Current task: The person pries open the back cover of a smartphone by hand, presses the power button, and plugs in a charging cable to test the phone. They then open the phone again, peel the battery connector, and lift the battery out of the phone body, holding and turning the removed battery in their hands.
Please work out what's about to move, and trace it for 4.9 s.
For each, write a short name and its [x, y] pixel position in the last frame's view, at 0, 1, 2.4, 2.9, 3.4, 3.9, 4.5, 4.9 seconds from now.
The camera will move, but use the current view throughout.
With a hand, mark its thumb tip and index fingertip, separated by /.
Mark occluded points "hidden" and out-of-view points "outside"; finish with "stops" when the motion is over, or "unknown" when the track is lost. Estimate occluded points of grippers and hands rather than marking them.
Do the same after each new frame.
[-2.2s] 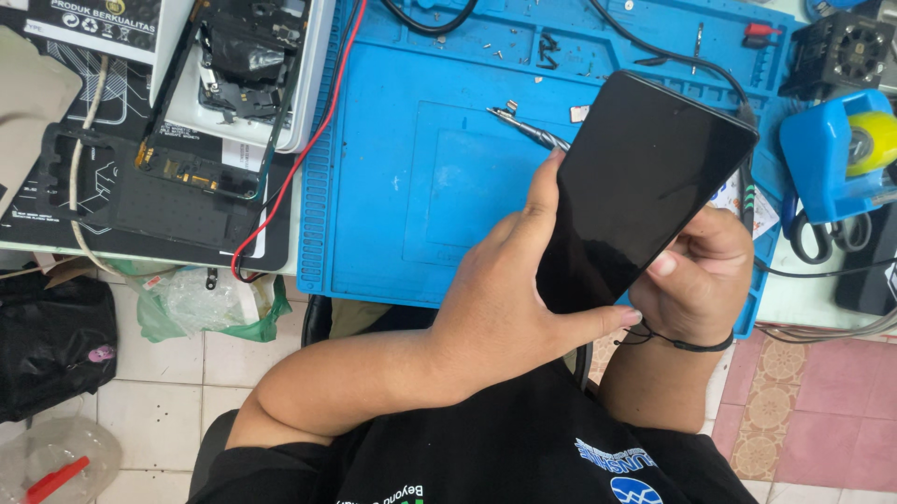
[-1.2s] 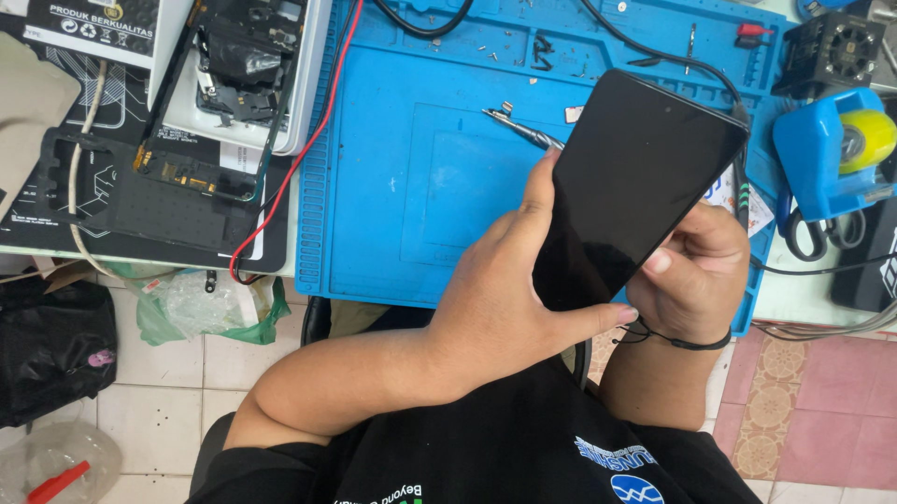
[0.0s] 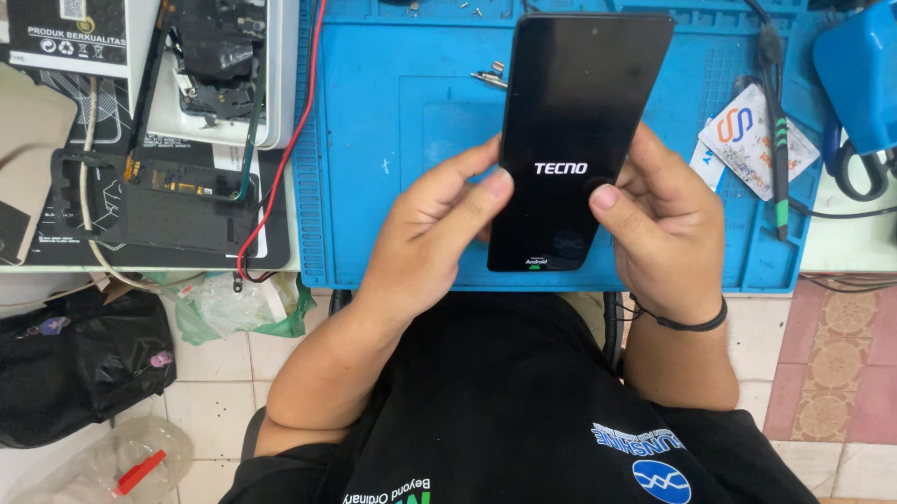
black Tecno smartphone with open back: [572, 143] [477, 212] [528, 229] [523, 258] [501, 233] [498, 218] [560, 127] [559, 137]
left hand: [498, 190]/[512, 139] [467, 277]/[526, 244] [518, 295]/[545, 261] [498, 308]/[562, 275] [477, 273]/[550, 247] [441, 238]/[537, 239] [459, 203]/[457, 134] [484, 222]/[471, 159]
right hand: [593, 196]/[609, 118] [556, 203]/[557, 151] [512, 235]/[521, 191] [584, 207]/[592, 179] [579, 200]/[602, 145] [546, 236]/[581, 165] [570, 226]/[568, 165] [572, 227]/[565, 176]

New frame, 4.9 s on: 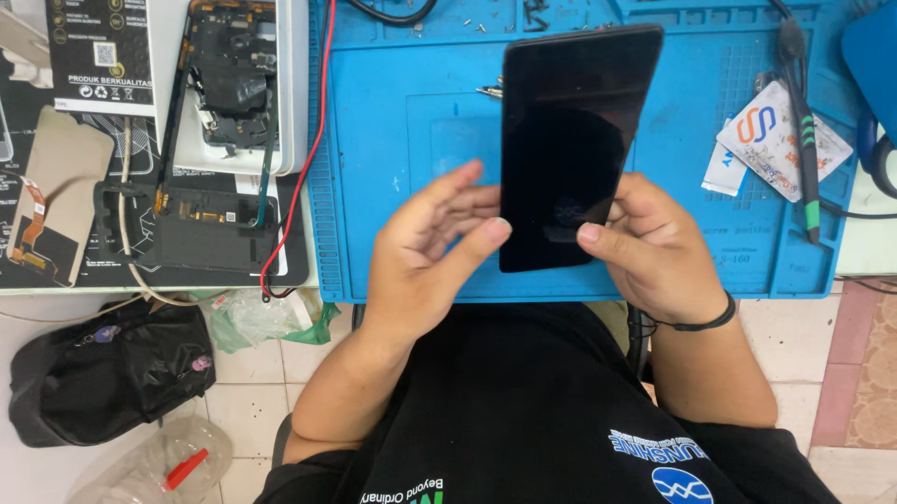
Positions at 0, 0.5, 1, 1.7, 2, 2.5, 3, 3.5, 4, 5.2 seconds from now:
black Tecno smartphone with open back: [569, 147] [533, 158] [381, 186] [366, 164] [368, 150] [462, 139] [530, 156] [530, 173] [604, 217] outside
white charging cable: hidden hidden outside [837, 282] [838, 284] [843, 291] outside [836, 275] [806, 321] hidden
left hand: [495, 235]/[481, 173] [485, 242]/[468, 216] [436, 243]/[420, 188] [403, 201]/[392, 151] [417, 211]/[393, 159] [491, 188]/[471, 118] [581, 208]/[555, 133] [599, 233]/[597, 203] [646, 274]/[652, 245] outside
right hand: [587, 236]/[578, 185] [573, 247]/[557, 197] [772, 309]/[769, 325] [778, 282]/[774, 274] [701, 338]/[696, 330] [705, 301]/[724, 281] [698, 254]/[722, 236] [688, 269]/[694, 249] [726, 321]/[765, 252] outside

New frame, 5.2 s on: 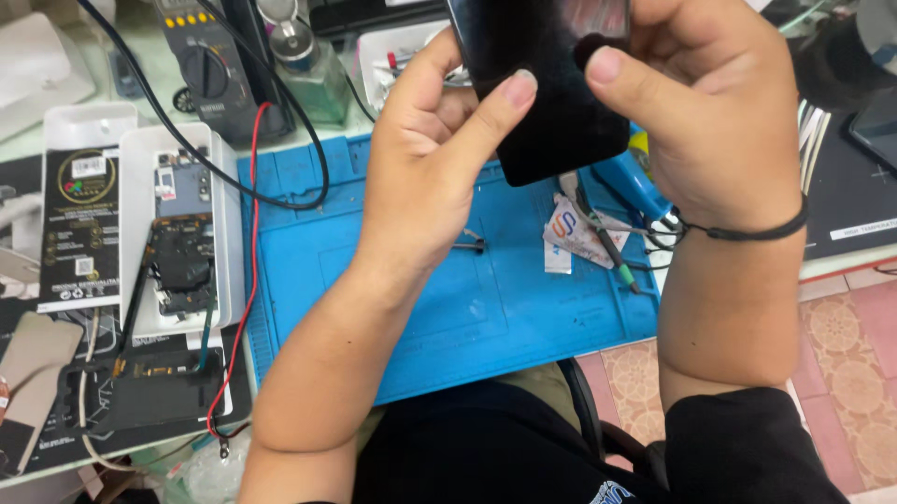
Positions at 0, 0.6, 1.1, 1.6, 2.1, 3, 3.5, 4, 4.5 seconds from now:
black Tecno smartphone with open back: [547, 70] outside [528, 28] [501, 57] [498, 68] [533, 25] [545, 9] [548, 5] [540, 2]
left hand: [520, 90]/[512, 35] [546, 34]/outside [533, 98]/[527, 36] [509, 117]/[502, 89] [500, 117]/[498, 80] [527, 95]/[500, 58] [507, 69]/[503, 67] [479, 48]/[505, 62] [510, 47]/[519, 28]
right hand: [600, 67]/[604, 36] [606, 15]/outside [592, 86]/[596, 46] [565, 103]/[578, 63] [559, 91]/[567, 61] [599, 91]/[607, 43] [612, 74]/[614, 27] [616, 73]/[624, 24] [602, 75]/[618, 31]

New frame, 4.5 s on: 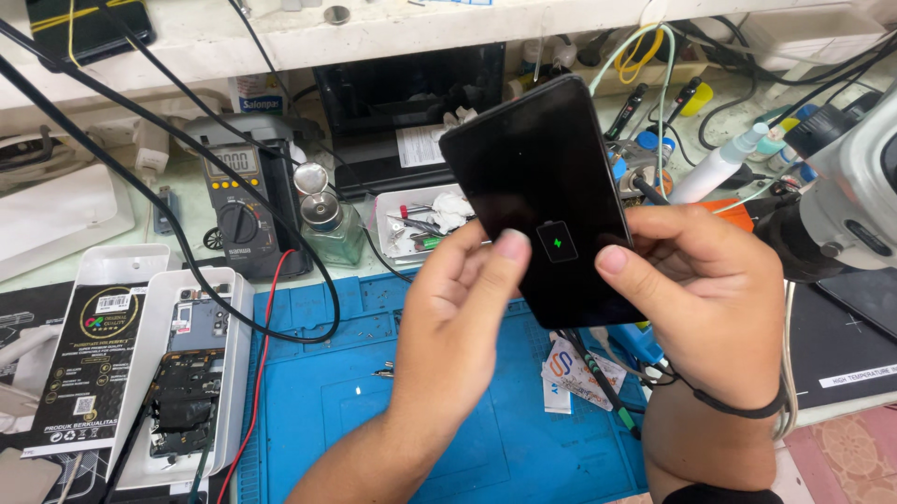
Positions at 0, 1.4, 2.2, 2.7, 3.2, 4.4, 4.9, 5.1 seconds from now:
black Tecno smartphone with open back: [547, 203] [568, 246] stops
left hand: [522, 248]/[528, 223] [621, 342]/[575, 230] [624, 340]/[573, 227] [624, 335]/[574, 234] [624, 340]/[578, 236] [627, 341]/[574, 245] [628, 340]/[578, 242] [627, 342]/[577, 235]
right hand: [605, 260]/[616, 225] [629, 290]/[649, 259] [632, 291]/[656, 275] [631, 280]/[655, 256] [634, 282]/[656, 256] [637, 288]/[656, 270] stops

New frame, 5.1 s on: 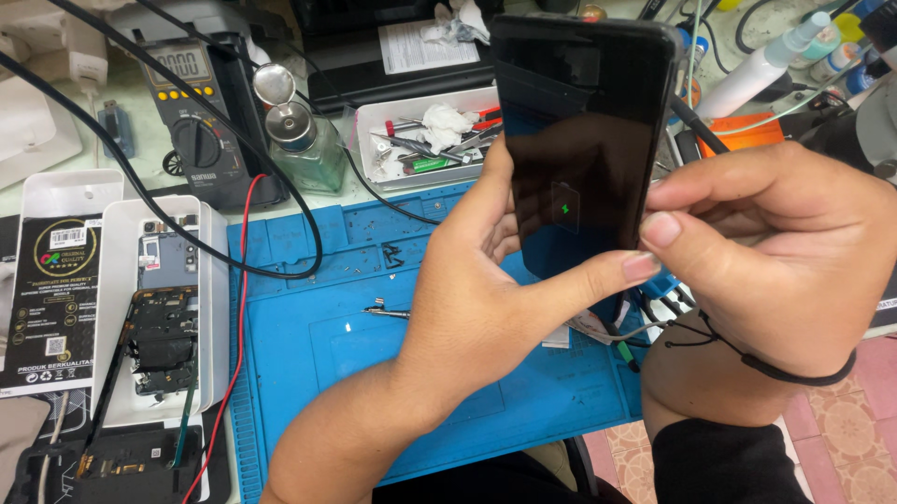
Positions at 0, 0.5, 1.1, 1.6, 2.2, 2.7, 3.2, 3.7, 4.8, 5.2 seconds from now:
black Tecno smartphone with open back: [580, 168] [581, 167] [577, 167] [581, 167] [579, 170] [584, 186] [578, 224] [568, 217] [561, 207] [569, 215]
white charging cable: [631, 335] [631, 335] [631, 335] [631, 335] [631, 335] [643, 349] stops
left hand: [642, 276]/[591, 149] [644, 273]/[592, 145] [640, 274]/[584, 164] [644, 272]/[584, 157] [644, 273]/[584, 155] [612, 312]/[589, 136] [555, 365]/[623, 230] [530, 329]/[607, 247] [552, 310]/[620, 212] [553, 318]/[623, 258]
right hand: [652, 217]/[680, 196] [651, 219]/[680, 198] [648, 218]/[675, 197] [655, 217]/[680, 190] [654, 219]/[678, 190] [701, 226]/[698, 180] [601, 256]/[666, 161] [602, 245]/[704, 146] [598, 421]/[559, 230] [575, 405]/[560, 237]

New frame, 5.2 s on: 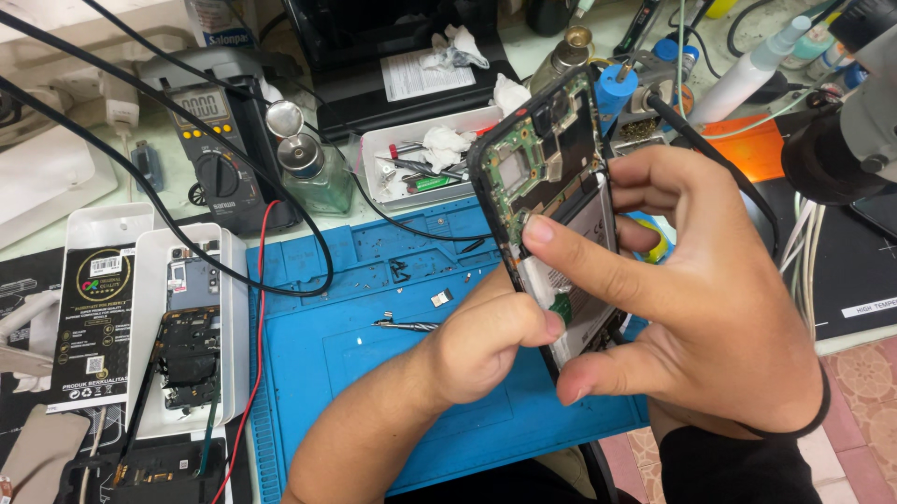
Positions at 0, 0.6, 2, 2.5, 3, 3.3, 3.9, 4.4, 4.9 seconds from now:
black Tecno smartphone with open back: [554, 224] [540, 224] [558, 160] [563, 178] [561, 182] [565, 186] stops
left hand: [546, 322]/[613, 262] [523, 321]/[611, 233] [624, 306]/[470, 121] [623, 311]/[472, 131] [623, 312]/[471, 136] [621, 315]/[469, 135] [627, 314]/[476, 132] stops
right hand: [564, 404]/[541, 245] [577, 375]/[592, 180] [641, 255]/[624, 210] [645, 230]/[658, 189] [638, 234]/[654, 198] [642, 237]/[659, 205] [643, 235]/[659, 205] [644, 235]/[661, 203] [645, 233]/[666, 207]

